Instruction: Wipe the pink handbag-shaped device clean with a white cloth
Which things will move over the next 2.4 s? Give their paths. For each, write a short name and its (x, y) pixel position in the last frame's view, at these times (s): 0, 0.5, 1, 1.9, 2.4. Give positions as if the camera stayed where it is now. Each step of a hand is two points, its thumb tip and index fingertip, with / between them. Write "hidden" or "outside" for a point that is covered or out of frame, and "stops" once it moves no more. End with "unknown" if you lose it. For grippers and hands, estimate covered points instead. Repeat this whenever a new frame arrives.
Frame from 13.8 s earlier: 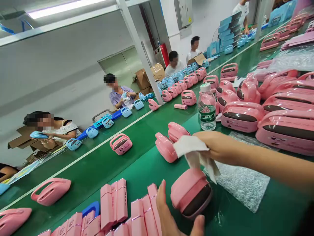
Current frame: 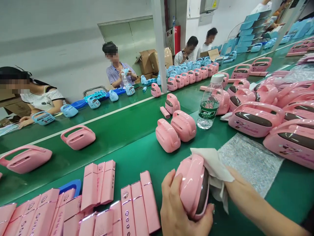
pink handbag-shaped device: (193, 186) (184, 180) (178, 178) (182, 179) (183, 180)
white cloth: (215, 169) (198, 203) (194, 203) (199, 156) (201, 157)
left hand: (196, 201)/(178, 176) (185, 194)/(173, 173) (192, 190)/(174, 169) (193, 189)/(170, 171) (191, 188)/(171, 172)
right hand: (213, 165)/(205, 171) (198, 220)/(195, 191) (197, 226)/(187, 188) (197, 185)/(178, 162) (198, 189)/(180, 165)

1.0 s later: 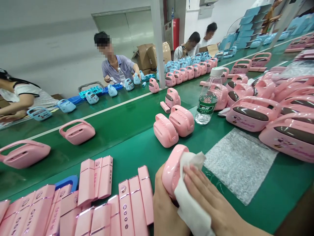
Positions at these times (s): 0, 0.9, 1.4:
white cloth: (190, 195) (196, 150) (198, 151)
right hand: (193, 217)/(184, 181) (194, 178)/(175, 156) (194, 181)/(177, 159)

